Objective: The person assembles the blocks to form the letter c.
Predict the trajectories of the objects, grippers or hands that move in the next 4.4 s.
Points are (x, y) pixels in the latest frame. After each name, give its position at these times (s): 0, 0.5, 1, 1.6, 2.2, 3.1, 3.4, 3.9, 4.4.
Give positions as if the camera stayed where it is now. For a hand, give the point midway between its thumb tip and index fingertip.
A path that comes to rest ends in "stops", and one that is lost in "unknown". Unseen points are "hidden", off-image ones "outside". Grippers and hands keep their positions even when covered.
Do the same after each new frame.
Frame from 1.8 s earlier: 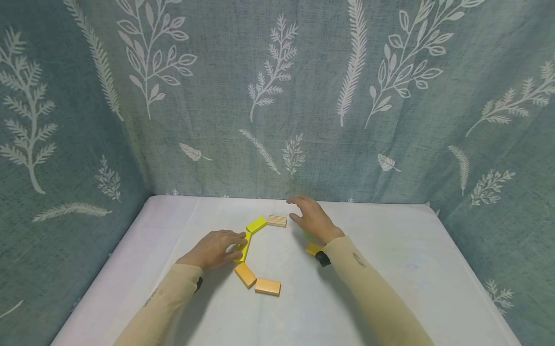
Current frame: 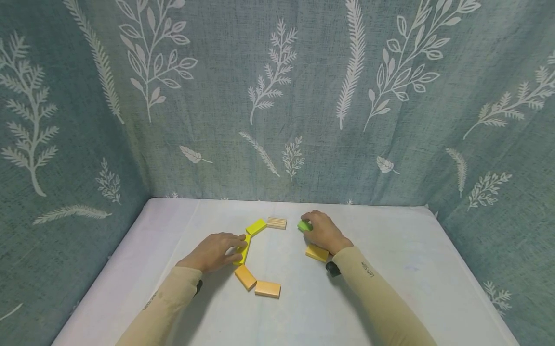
green block: (304, 227) (300, 230) (297, 230) stops
right hand: (295, 225) (290, 228) (288, 230) (285, 229) (284, 229) (283, 228) (286, 220) (298, 223) (305, 245)

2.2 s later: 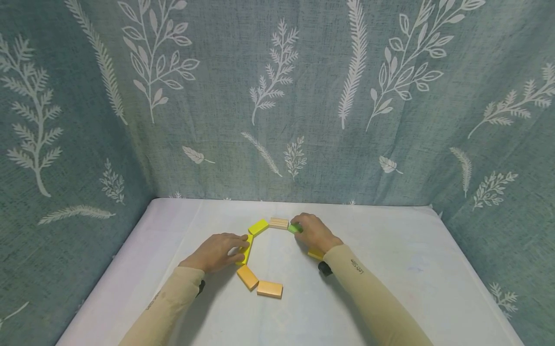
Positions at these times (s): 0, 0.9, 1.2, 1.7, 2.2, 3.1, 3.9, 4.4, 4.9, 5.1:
pale yellow-orange block: (317, 255) (317, 255) (317, 255) (317, 255) (317, 255) (317, 254) (311, 258) (308, 260) (303, 265) (302, 268)
right hand: (286, 229) (285, 228) (288, 220) (300, 223) (307, 246) (308, 252) (301, 256) (298, 259) (294, 266) (293, 268)

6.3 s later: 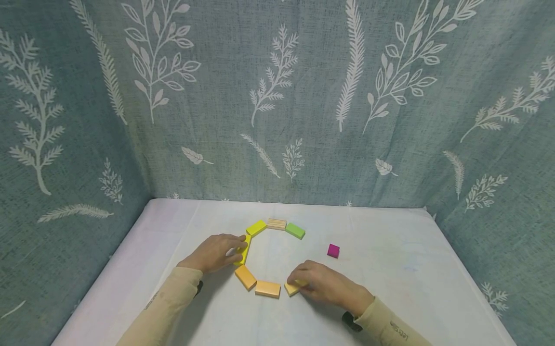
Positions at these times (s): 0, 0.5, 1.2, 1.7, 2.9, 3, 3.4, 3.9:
magenta cube: (333, 251) (333, 251) (333, 251) hidden (327, 250) (324, 252) (312, 265) (309, 270)
right hand: (287, 286) (285, 287) (284, 280) (307, 247) (318, 249) (315, 251) (302, 264) (298, 269)

